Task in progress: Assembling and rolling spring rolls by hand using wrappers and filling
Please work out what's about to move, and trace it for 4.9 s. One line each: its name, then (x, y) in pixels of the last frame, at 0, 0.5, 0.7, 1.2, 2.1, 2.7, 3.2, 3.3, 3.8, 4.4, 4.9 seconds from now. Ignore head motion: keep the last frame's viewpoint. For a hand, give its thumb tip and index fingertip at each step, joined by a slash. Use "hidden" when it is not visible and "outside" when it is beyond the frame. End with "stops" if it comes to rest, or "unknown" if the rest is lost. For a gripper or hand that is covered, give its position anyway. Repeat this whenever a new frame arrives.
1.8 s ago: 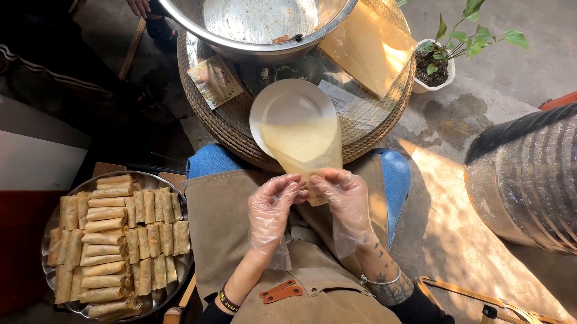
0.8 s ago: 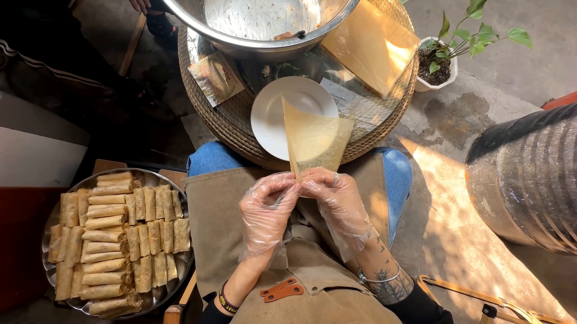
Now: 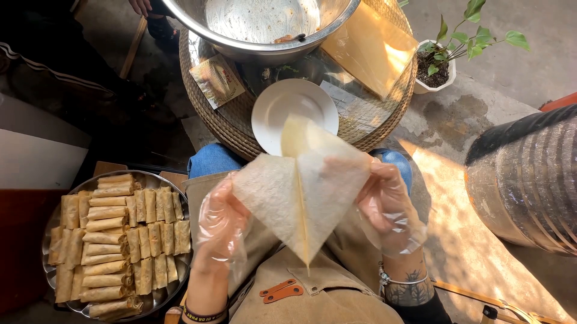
thin spring roll wrapper: (329, 180) (331, 173) (327, 163) (319, 157) (369, 172) (292, 134) (311, 125) stops
thin spring roll wrapper: (269, 193) (283, 194) (293, 192) (277, 190) (182, 194) (214, 203) (260, 216) (306, 222) (414, 117) (412, 46) (412, 46)
large steel mixing bowl: (262, 14) (262, 14) (262, 14) (262, 14) (262, 14) (262, 14) (262, 14) (262, 14) (262, 14) (262, 14) outside
left hand: (234, 179)/(244, 178) (231, 194)/(264, 177) (313, 214)/(310, 205) (281, 193)/(279, 189) (139, 199)/(162, 184) unknown
right hand: (367, 161)/(360, 162) (367, 159)/(334, 145) (357, 147)/(328, 137) (334, 174)/(320, 188) (437, 180)/(434, 182) (328, 110)/(331, 113) (336, 98)/(300, 126) (348, 118)/(298, 160) (429, 100)/(419, 94) (386, 60)/(385, 46) (276, 39)/(302, 35)

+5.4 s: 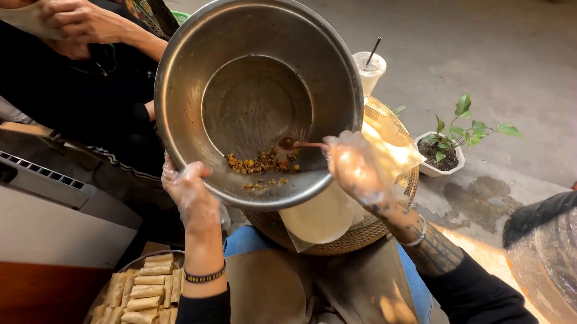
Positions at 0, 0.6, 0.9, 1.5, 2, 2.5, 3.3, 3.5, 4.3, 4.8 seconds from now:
large steel mixing bowl: (259, 101) (285, 152) (267, 166) (234, 181) (217, 186) (215, 176) (219, 105) (257, 96) (284, 104) (286, 114)
wooden spoon: (308, 144) (274, 211) (295, 222) (268, 274) (238, 264) (312, 204) (332, 217) (333, 213) (378, 167) (296, 151)
left hand: (216, 171)/(188, 145) (228, 253)/(211, 244) (218, 282)/(197, 255) (219, 294)/(179, 256) (228, 296)/(164, 264) (207, 273)/(151, 230) (180, 180)/(150, 161) (210, 151)/(186, 129) (244, 139)/(224, 124) (251, 185)/(236, 169)
right hand: (325, 149)/(330, 153) (299, 211)/(287, 207) (338, 223)/(316, 221) (299, 302)/(284, 283) (275, 275)/(261, 268) (345, 215)/(334, 210) (370, 228)/(347, 216) (368, 223)/(349, 216) (403, 183)/(394, 176) (299, 139)/(312, 153)

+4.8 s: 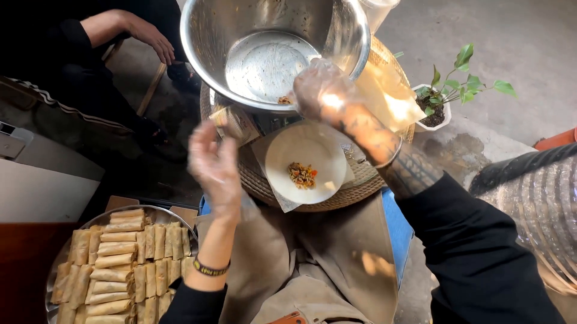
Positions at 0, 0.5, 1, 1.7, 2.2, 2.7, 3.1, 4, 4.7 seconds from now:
left hand: (234, 139)/(214, 119) (263, 157)/(245, 137) (316, 191)/(307, 155) (301, 175)/(292, 158) (293, 175)/(291, 173) (307, 181)/(304, 155) (309, 176)/(308, 161) (306, 174)/(304, 161) (264, 153)/(257, 146)
right hand: (293, 83)/(307, 102) (370, 132)/(363, 134) (314, 186)/(322, 161) (313, 176)/(316, 159) (304, 172)/(308, 168) (313, 176)/(317, 159) (325, 170)/(328, 165) (338, 167)/(332, 163) (338, 166)/(340, 158)

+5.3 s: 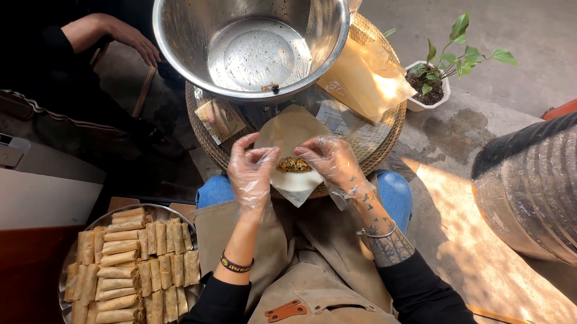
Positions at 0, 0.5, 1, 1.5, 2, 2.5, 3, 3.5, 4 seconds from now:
left hand: (281, 149)/(258, 133) (284, 158)/(280, 142) (291, 175)/(284, 135) (292, 169)/(293, 143) (291, 176)/(302, 156) (302, 177)/(298, 141) (300, 174)/(302, 158) stops
right hand: (296, 150)/(298, 150) (302, 148)/(303, 152) (309, 150)/(309, 151) (308, 149)/(310, 150) (311, 151)/(308, 146) (312, 153)/(307, 145) (314, 154)/(309, 142) (314, 157)/(307, 139) (340, 141)/(349, 142)

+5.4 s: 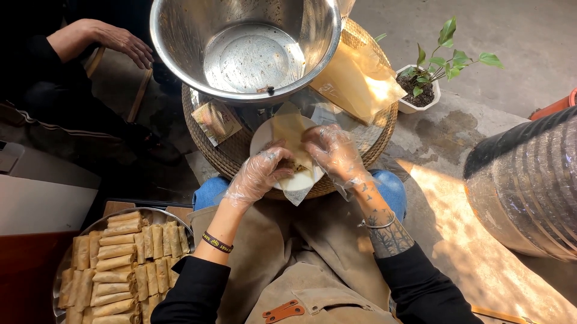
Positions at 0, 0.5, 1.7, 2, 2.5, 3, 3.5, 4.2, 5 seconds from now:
thin spring roll wrapper: (294, 153) (293, 152) (294, 145) stops
left hand: (292, 173)/(294, 157) (293, 174)/(295, 161) (289, 176)/(282, 170) (285, 170)/(282, 168) (291, 160)/(284, 163) (285, 153)/(279, 149) (295, 166)/(293, 163) (289, 155)/(289, 155) (291, 167)/(292, 158)
right hand: (304, 145)/(302, 139) (300, 125)/(301, 116) (308, 173)/(310, 164) (299, 172)/(302, 167) (298, 160)/(303, 164) (304, 158)/(305, 156) (303, 160)/(304, 151) (300, 157)/(302, 155) (295, 170)/(297, 160)

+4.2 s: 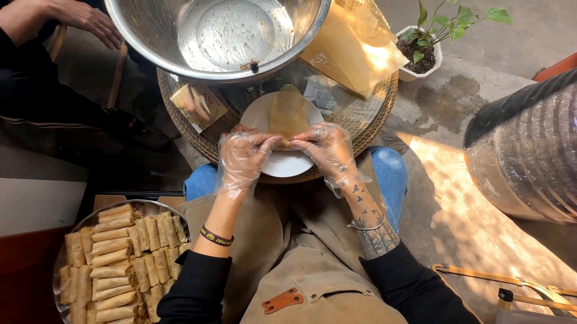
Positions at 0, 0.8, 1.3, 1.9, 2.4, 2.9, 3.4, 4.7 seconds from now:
left hand: (279, 140)/(279, 140) (283, 153)/(283, 143) (277, 142)/(274, 141) (277, 128)/(268, 129) (285, 154)/(283, 140) (281, 147)/(274, 144) (281, 148)/(273, 142) (287, 139)/(285, 137)
right hand: (291, 141)/(294, 138) (287, 156)/(289, 145) (289, 139)/(291, 137) (290, 141)/(290, 135) (290, 145)/(289, 141) (292, 150)/(292, 137) (296, 149)/(290, 132) (287, 148)/(289, 136)

